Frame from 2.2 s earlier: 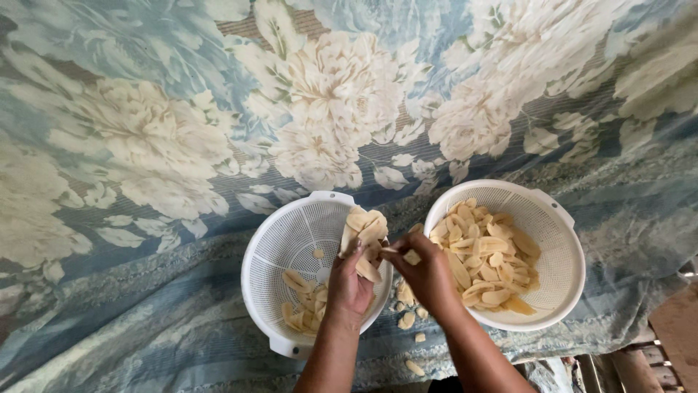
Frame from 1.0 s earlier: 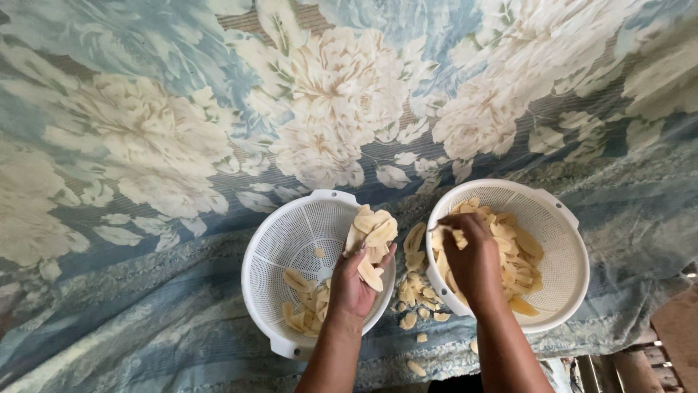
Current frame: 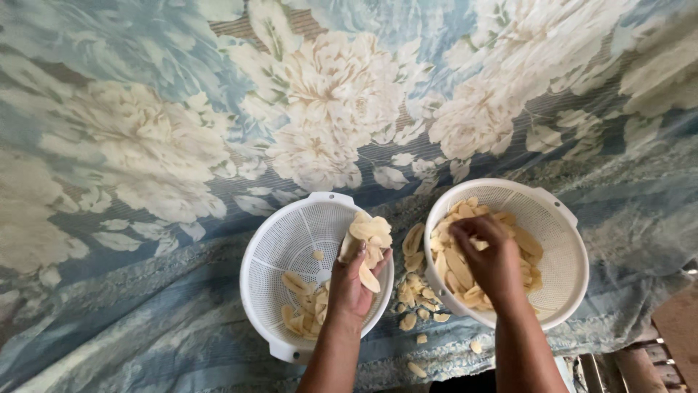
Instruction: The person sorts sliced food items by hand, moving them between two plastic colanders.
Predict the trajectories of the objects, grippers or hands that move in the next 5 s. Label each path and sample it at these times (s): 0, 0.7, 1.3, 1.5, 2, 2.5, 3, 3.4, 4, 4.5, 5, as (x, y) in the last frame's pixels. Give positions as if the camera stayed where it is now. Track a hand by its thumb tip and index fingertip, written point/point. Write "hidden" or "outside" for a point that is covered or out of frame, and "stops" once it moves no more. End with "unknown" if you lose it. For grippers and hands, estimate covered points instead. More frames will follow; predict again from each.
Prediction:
handful of pale banana slices: (368, 239) (360, 239) (364, 238) (363, 239) (366, 246) (365, 248) (372, 257) (367, 257) stops
left hand: (364, 245)/(362, 226) (358, 243)/(358, 228) (361, 244)/(367, 234) (367, 245)/(367, 232) (369, 249)/(367, 231) (366, 250)/(370, 235) (375, 259)/(378, 242) (367, 259)/(372, 241) stops
right hand: (450, 234)/(451, 227) (398, 267)/(405, 260) (380, 250)/(374, 232) (384, 245)/(382, 241) (460, 221)/(459, 209) (411, 240)/(408, 230) (400, 246)/(398, 236) (403, 249)/(398, 241) (410, 245)/(405, 241) (479, 221)/(473, 210) (422, 234)/(416, 227)

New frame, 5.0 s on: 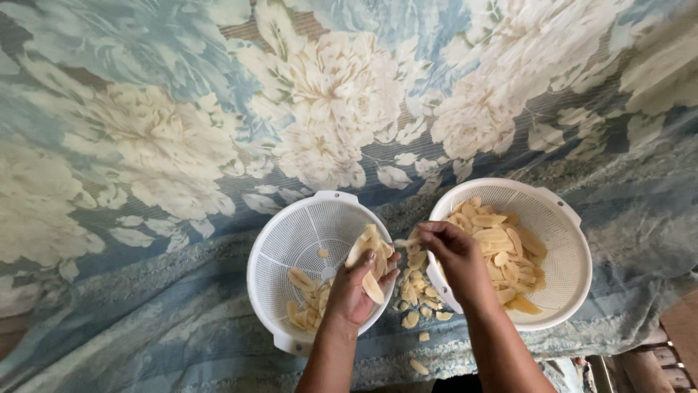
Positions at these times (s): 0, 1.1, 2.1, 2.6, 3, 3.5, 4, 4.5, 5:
handful of pale banana slices: (371, 252) (396, 259) (411, 241) (417, 238) (422, 233) (412, 238) (409, 241) (408, 241) (398, 235)
left hand: (371, 254)/(378, 241) (387, 266)/(394, 251) (411, 235)/(417, 225) (421, 234)/(425, 227) (427, 243)/(426, 237) (411, 235)/(418, 227) (421, 239)/(429, 231) (409, 230)/(418, 226) (404, 236)/(409, 220)
right hand: (427, 235)/(421, 228) (427, 236)/(422, 222) (443, 223)/(444, 215) (439, 220)/(441, 216) (465, 207)/(462, 207) (440, 235)/(435, 219) (428, 230)/(430, 223) (459, 225)/(455, 220) (511, 203)/(506, 198)

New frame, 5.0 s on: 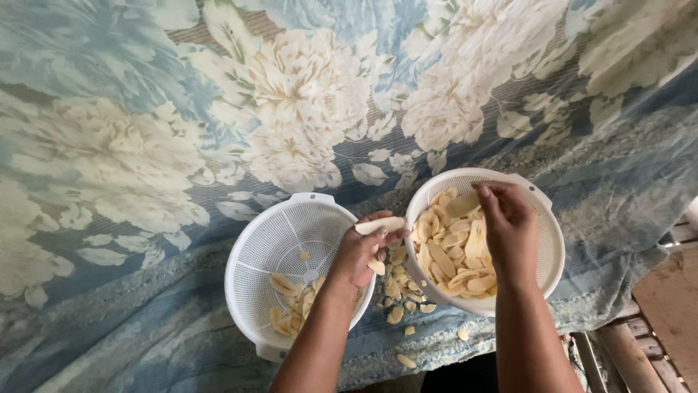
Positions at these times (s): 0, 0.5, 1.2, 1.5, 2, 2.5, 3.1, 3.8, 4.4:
handful of pale banana slices: (380, 231) (380, 231) (364, 243) (362, 245) (387, 258) (379, 264) (360, 258) (359, 255) hidden
left hand: (385, 232)/(389, 216) (391, 228)/(400, 234) (354, 221)/(366, 208) (356, 228)/(359, 206) (396, 244)/(399, 241) (389, 245)/(390, 237) (353, 239)/(352, 211) (355, 242)/(350, 207) (335, 216)/(374, 201)
right hand: (484, 190)/(480, 185) (403, 234)/(400, 222) (376, 266)/(369, 249) (398, 247)/(392, 242) (413, 235)/(410, 228) (399, 251)/(400, 235) (366, 276)/(368, 256) (432, 220)/(427, 209) (369, 268)/(371, 247)

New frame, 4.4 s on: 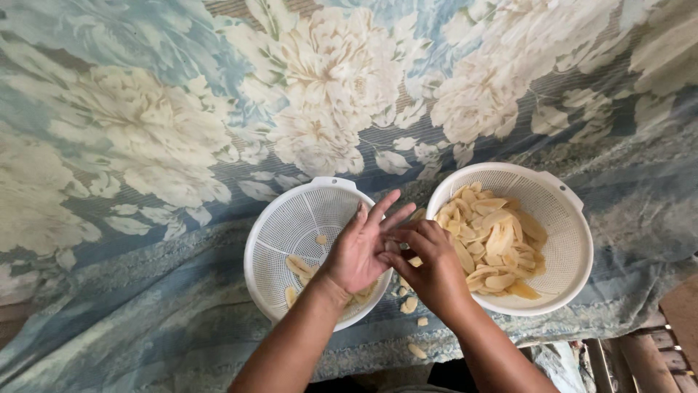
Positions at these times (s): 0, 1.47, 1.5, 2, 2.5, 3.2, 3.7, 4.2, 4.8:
handful of pale banana slices: hidden (331, 291) (331, 291) (327, 288) (332, 269) (379, 227) (406, 218) (411, 214) (409, 219)
left hand: (358, 203)/(399, 191) (358, 242)/(359, 237) (353, 238)/(354, 232) (340, 282)/(321, 278) (340, 275)/(329, 252) (375, 232)/(385, 218) (407, 223)/(409, 212) (412, 236)/(413, 213) (406, 224)/(410, 213)
right hand: (388, 259)/(392, 237) (406, 247)/(402, 237) (414, 242)/(410, 235) (483, 217)/(482, 207) (467, 224)/(467, 216) (390, 248)/(386, 224) (431, 232)/(431, 225) (431, 243)/(432, 226) (431, 231)/(435, 218)

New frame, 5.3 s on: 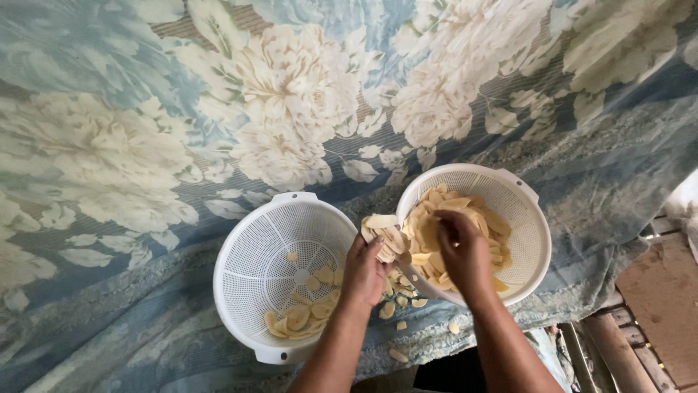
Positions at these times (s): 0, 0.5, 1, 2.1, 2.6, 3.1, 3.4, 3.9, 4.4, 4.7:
handful of pale banana slices: (383, 235) (400, 247) (387, 241) (391, 248) (402, 250) (406, 237) (405, 238) (426, 228) (412, 226) (406, 218)
left hand: (379, 239)/(381, 225) (395, 246)/(399, 237) (389, 245)/(393, 238) (403, 264)/(394, 234) (388, 253)/(393, 231) (400, 246)/(406, 228) (401, 246)/(407, 229) (414, 225)/(420, 215) (414, 233)/(411, 216) (411, 225)/(408, 208)
right hand: (437, 228)/(437, 215) (426, 233)/(424, 219) (407, 255)/(403, 236) (401, 251)/(403, 240) (450, 228)/(443, 226) (423, 258)/(416, 238) (415, 261)/(411, 241) (448, 230)/(447, 211) (452, 225)/(451, 212) (422, 249)/(422, 224)

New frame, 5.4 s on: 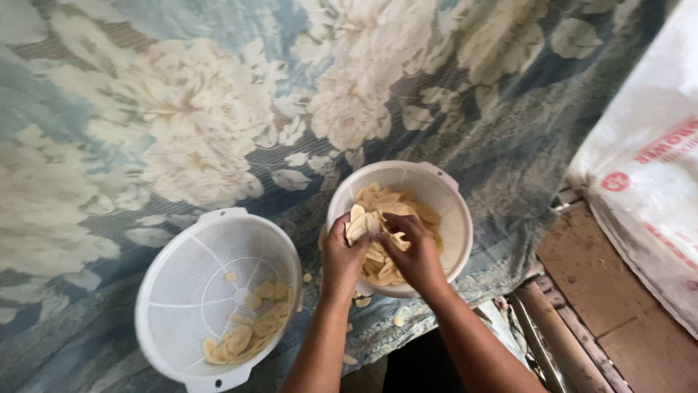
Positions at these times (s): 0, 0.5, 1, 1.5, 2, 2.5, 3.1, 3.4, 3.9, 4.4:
handful of pale banana slices: (362, 224) (367, 227) (366, 235) (373, 240) (373, 244) (363, 246) (365, 237) (363, 230) (361, 225) (371, 240)
left hand: (369, 234)/(362, 215) (371, 238)/(364, 222) (364, 239)/(365, 228) (368, 244)/(373, 224) (369, 245)/(377, 227) (354, 243)/(357, 226) (367, 235)/(362, 220) (363, 230)/(365, 216) (369, 224)/(369, 217) (389, 244)/(382, 233)
right hand: (379, 238)/(383, 217) (392, 236)/(394, 218) (396, 230)/(391, 213) (410, 215)/(408, 213) (377, 263)/(380, 247) (401, 245)/(402, 236) (394, 244)/(393, 227) (412, 227)/(412, 216) (407, 221)/(413, 213) (390, 234)/(390, 222)

